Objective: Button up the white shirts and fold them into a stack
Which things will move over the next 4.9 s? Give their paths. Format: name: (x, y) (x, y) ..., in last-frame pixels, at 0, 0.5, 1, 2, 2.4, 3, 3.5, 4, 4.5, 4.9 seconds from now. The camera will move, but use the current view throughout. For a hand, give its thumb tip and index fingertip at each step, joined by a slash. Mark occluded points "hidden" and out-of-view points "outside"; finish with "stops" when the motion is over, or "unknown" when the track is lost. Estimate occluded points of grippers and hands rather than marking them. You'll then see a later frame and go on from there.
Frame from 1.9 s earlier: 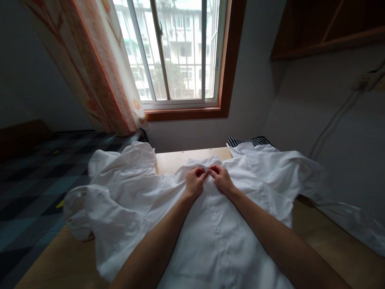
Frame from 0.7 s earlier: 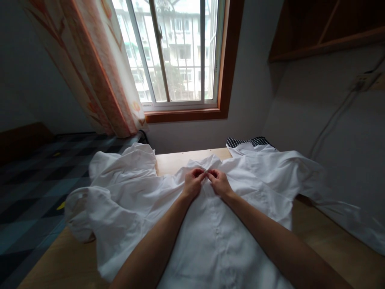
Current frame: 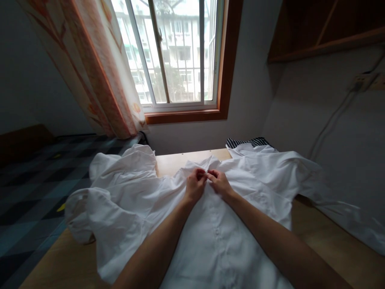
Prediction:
white button-up shirt: (212, 222) (212, 222) (212, 230) (215, 235) (216, 234) (216, 235) (213, 236) (211, 236) (207, 234) (202, 223)
left hand: (207, 175)/(207, 174) (199, 172)/(200, 171) (207, 202)/(204, 190) (208, 188)/(207, 189) (207, 187)/(208, 188) (207, 190)/(208, 189) (180, 190)/(174, 179) (123, 197)/(119, 193) (99, 168)/(93, 173) (109, 158)/(101, 148)
right hand: (207, 174)/(206, 175) (220, 167)/(217, 168) (214, 164)/(211, 164) (210, 188)/(210, 190) (211, 188)/(211, 190) (211, 185)/(212, 191) (232, 182)/(235, 175) (256, 171)/(258, 171) (272, 148)/(272, 147) (253, 152)/(253, 148)

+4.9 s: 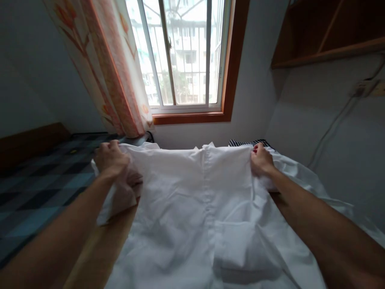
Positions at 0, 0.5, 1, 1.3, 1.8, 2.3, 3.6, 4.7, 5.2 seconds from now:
white button-up shirt: (205, 213) (206, 214) (206, 212) (207, 214) (208, 214) (208, 214) (208, 216) (209, 224) (208, 221)
left hand: (126, 152)/(119, 143) (199, 179)/(202, 179) (201, 182)/(203, 182) (203, 182)/(204, 183) (204, 181)/(205, 183) (202, 182)/(204, 181) (231, 257)/(225, 229) (208, 200)/(206, 202) (209, 194)/(204, 197)
right hand: (253, 151)/(254, 148) (205, 180)/(205, 178) (206, 183)/(206, 184) (207, 182)/(207, 184) (208, 180)/(208, 183) (207, 181)/(206, 182) (232, 202)/(234, 204) (213, 198)/(211, 197) (209, 193)/(209, 192)

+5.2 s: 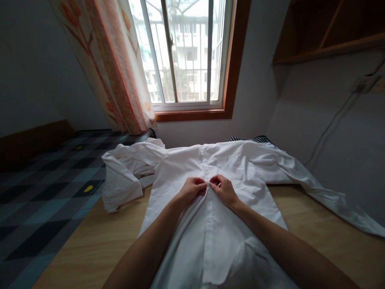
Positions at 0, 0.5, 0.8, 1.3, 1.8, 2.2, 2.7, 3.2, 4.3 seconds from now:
left hand: (210, 185)/(205, 187) (210, 185)/(205, 187) (211, 185)/(206, 188) (205, 186)/(208, 188) (208, 185)/(210, 187) (208, 185)/(205, 184) (200, 178)/(201, 177) (210, 197)/(209, 194) (205, 192)/(206, 192)
right hand: (210, 183)/(210, 183) (209, 186)/(209, 186) (210, 184)/(210, 186) (212, 185)/(210, 188) (212, 184)/(209, 186) (213, 181)/(211, 184) (222, 165)/(222, 168) (223, 161)/(223, 164) (210, 191)/(210, 191)

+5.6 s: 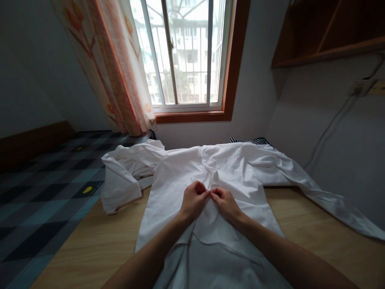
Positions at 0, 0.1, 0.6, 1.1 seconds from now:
left hand: (209, 194)/(206, 194) (210, 193)/(206, 193) (160, 166)/(157, 166) (187, 192)/(181, 173)
right hand: (210, 193)/(209, 198) (211, 192)/(210, 198) (264, 167)/(260, 170) (231, 196)/(233, 172)

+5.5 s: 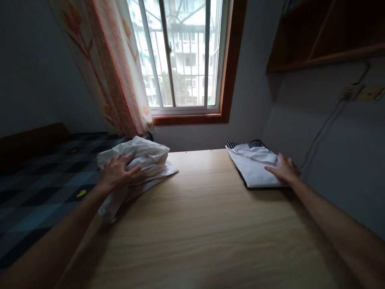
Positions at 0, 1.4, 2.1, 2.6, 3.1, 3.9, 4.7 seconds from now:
white button-up shirt: (260, 167) (221, 202) (209, 201) (217, 199) (210, 203) (216, 192) (212, 201)
right hand: (264, 165)/(281, 156) (231, 176)/(227, 177) (217, 194)/(214, 189) (250, 175)/(254, 180) (218, 198)/(218, 191) (269, 187)/(270, 188) (270, 173)/(271, 176)

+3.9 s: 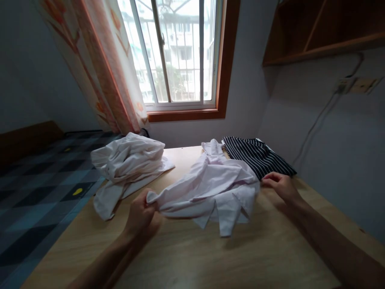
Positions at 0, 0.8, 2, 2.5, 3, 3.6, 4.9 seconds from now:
white button-up shirt: (211, 186) (207, 195) (213, 204) (206, 212) (200, 210) (201, 214) (200, 217)
left hand: (157, 202)/(156, 200) (158, 181)/(161, 187) (151, 155)/(149, 155) unknown
right hand: (262, 180)/(263, 181) (264, 167)/(265, 169) (286, 157)/(293, 150) (221, 164)/(223, 155) (242, 166)/(240, 165) (207, 185)/(205, 174) (203, 171)/(203, 172)

